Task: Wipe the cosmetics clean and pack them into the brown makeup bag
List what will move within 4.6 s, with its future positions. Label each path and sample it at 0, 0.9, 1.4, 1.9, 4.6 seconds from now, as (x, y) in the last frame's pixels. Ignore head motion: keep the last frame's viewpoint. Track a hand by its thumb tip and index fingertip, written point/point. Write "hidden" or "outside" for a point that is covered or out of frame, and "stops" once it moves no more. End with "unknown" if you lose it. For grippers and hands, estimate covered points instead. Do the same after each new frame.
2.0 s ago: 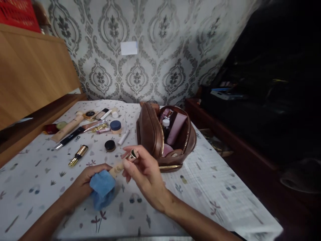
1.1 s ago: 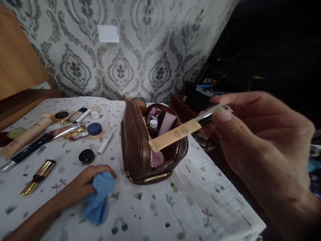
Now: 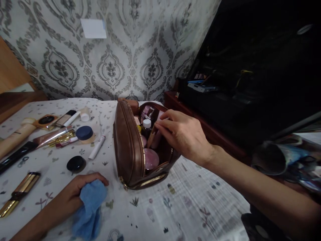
left hand: (88, 197)/(104, 187) (95, 195)/(104, 188) (96, 193)/(107, 191) (84, 201)/(105, 180) unknown
right hand: (156, 125)/(158, 129) (182, 185)/(165, 169) unknown

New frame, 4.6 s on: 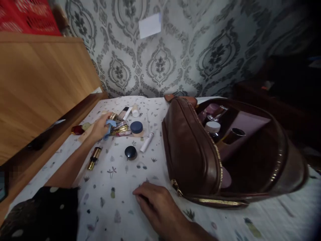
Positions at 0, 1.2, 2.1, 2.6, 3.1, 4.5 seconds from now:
blue cleaning cloth: hidden (105, 140) (100, 191) (111, 169) (109, 176) (109, 185)
square gold compact with glitter lid: hidden (99, 120) (116, 163) (127, 176) (128, 172) (120, 189)
small round black jar: (130, 153) (131, 145) stops
right hand: (139, 196)/(132, 201) (128, 170)/(122, 162) (117, 180)/(120, 157) (132, 196)/(129, 166) (128, 194)/(128, 170) (130, 203)/(114, 185)

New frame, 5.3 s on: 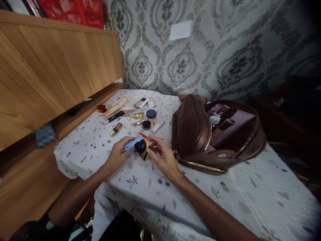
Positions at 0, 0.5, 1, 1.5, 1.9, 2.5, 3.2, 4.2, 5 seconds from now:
blue cleaning cloth: (131, 143) (140, 144) (129, 144) (133, 149) (134, 145) (130, 153) (140, 143) (138, 147) (140, 139)
square gold compact with glitter lid: (142, 145) (141, 151) (139, 148) (142, 155) (143, 152) (143, 154) (147, 152) (147, 149) (147, 150)
left hand: (134, 145)/(136, 140) (131, 148)/(144, 141) (132, 145)/(136, 141) (136, 150)/(140, 144) (134, 150)/(140, 136) (127, 158)/(130, 141) (136, 154)/(140, 136) (140, 149)/(140, 143) (139, 141)/(143, 136)
right hand: (147, 148)/(148, 136) (144, 155)/(146, 134) (143, 153)/(142, 141) (142, 158)/(140, 142) (141, 157)/(146, 149) (144, 151)/(151, 152) (150, 145)/(149, 146) (151, 145)/(153, 144) (150, 149)/(152, 147)

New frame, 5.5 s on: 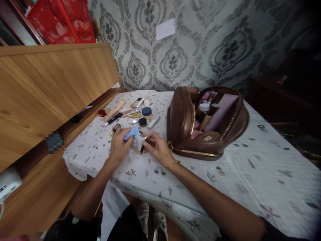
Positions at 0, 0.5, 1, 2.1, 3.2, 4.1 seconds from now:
blue cleaning cloth: (131, 134) (128, 143) (135, 152) (122, 148) (121, 142) (118, 139)
square gold compact with glitter lid: (139, 142) (139, 141) (139, 140) (134, 149) (135, 141) (157, 133)
left hand: (130, 136)/(133, 131) (128, 145)/(130, 141) (131, 156)/(136, 151) (121, 148)/(126, 147) (124, 147)/(125, 130) (156, 127)/(161, 122)
right hand: (143, 142)/(146, 140) (144, 138)/(141, 132) (143, 140)/(141, 134) (136, 159)/(137, 134) (138, 147)/(143, 130) (163, 131)/(163, 137)

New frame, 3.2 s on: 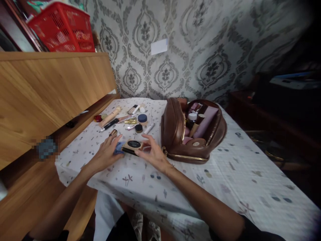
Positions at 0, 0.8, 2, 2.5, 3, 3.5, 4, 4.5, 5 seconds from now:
square gold compact with glitter lid: (133, 147) (154, 140) (201, 122) (207, 122) (204, 125) (202, 125) (208, 128) (212, 125) (216, 130)
brown makeup bag: (192, 131) (192, 131) (189, 124) (190, 119) (191, 127) stops
left hand: (122, 153)/(123, 136) (154, 134)/(157, 130) (194, 150)/(202, 145) (204, 138)/(217, 119) (202, 133)/(203, 122) (199, 132)/(208, 117) (205, 136)/(209, 122) (210, 132)/(211, 122) (211, 137)/(214, 119)
right hand: (136, 152)/(140, 136) (160, 138)/(160, 143) (214, 122)/(208, 111) (211, 128)/(220, 118) (216, 126)/(212, 133) (222, 137)/(219, 141) (223, 137)/(219, 140) (223, 137)/(219, 142) (222, 138)/(220, 143)

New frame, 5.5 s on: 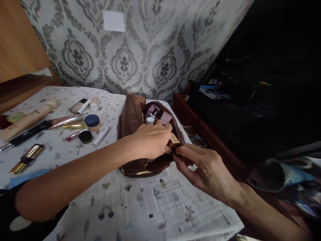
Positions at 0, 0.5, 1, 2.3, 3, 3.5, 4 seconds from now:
square gold compact with glitter lid: (174, 141) (175, 142) hidden (165, 138) (163, 138) (161, 141) (160, 144)
left hand: (169, 148)/(167, 133) (171, 146)/(167, 135) (166, 148)/(165, 131) (146, 158)/(150, 163) (145, 159)/(151, 163) (147, 157)/(149, 163) (147, 156)/(145, 164)
right hand: (177, 155)/(177, 163) (177, 156)/(180, 165) (171, 141)/(169, 141) (167, 140)/(164, 144) (168, 139)/(163, 143) (165, 142)/(160, 142) (163, 143)/(155, 141)

